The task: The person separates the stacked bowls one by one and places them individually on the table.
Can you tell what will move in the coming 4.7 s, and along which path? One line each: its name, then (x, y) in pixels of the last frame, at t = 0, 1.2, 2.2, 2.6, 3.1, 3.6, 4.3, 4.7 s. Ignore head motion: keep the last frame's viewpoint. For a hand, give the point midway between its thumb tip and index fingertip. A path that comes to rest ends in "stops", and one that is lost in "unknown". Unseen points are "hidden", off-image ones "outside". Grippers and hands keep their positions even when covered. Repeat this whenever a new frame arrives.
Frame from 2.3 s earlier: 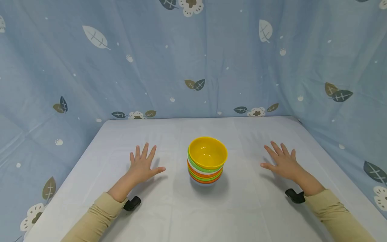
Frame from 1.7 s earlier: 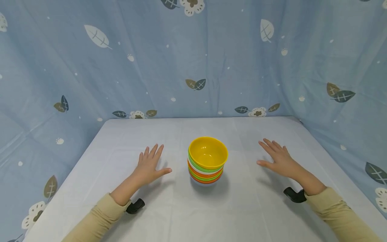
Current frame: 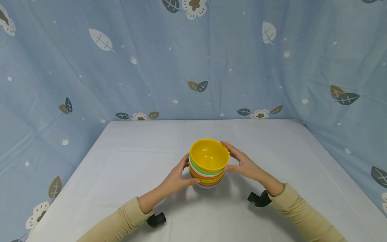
yellow plastic bowl: (210, 155) (212, 153) (230, 137) (242, 133) (254, 131) (261, 130) (260, 132) (258, 135)
right hand: (220, 154) (217, 153) (237, 138) (250, 134) (262, 133) (268, 131) (266, 134) (263, 136)

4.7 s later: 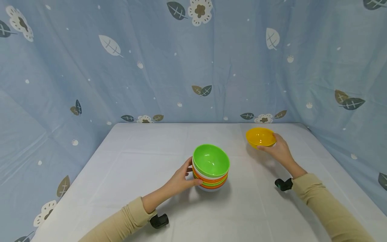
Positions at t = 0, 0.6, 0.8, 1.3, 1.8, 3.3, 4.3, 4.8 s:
right hand: (267, 140) (267, 142) (267, 143) (268, 145) (269, 145) (246, 144) (218, 162) (215, 162)

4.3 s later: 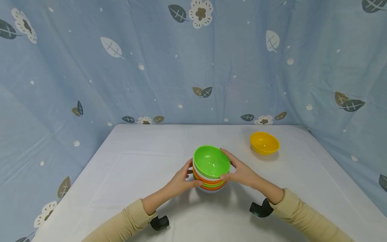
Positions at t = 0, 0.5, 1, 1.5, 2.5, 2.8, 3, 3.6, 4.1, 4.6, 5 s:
green plastic bowl: (212, 162) (212, 162) (213, 162) (217, 155) (224, 134) (225, 134) (225, 135) (225, 140) (225, 142) stops
right hand: (219, 163) (216, 164) (217, 163) (221, 156) (229, 135) (230, 135) (229, 136) (227, 140) (227, 143) (228, 145) (230, 146)

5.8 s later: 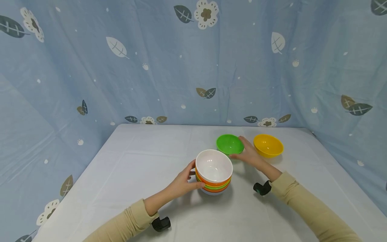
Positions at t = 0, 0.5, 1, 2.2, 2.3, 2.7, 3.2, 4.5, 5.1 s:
white plastic bowl: (214, 166) (214, 166) (214, 166) (214, 166) (214, 166) (214, 166) (213, 165) (213, 163) (208, 154)
left hand: (201, 172) (201, 172) (200, 174) (198, 172) (197, 171) (198, 166) (205, 165) (207, 163) (202, 153)
right hand: (234, 147) (233, 153) (232, 162) (225, 173) stops

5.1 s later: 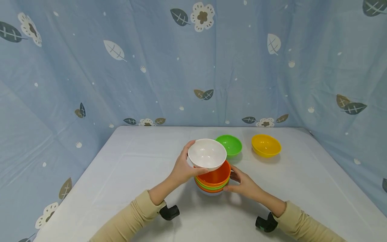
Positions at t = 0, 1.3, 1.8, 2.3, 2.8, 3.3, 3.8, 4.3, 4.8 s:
white plastic bowl: (207, 155) (195, 141) (192, 140) (189, 140) (187, 141) (187, 141) (187, 143) stops
left hand: (201, 154) (189, 142) (184, 140) (182, 140) (180, 141) (181, 142) (181, 144) stops

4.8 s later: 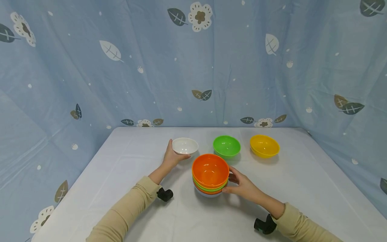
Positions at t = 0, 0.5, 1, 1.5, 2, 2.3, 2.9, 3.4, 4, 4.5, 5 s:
left hand: (178, 147) (178, 148) (180, 147) (180, 147) (180, 147) (178, 147) (176, 152) (177, 160) (193, 171) (201, 171) (203, 170)

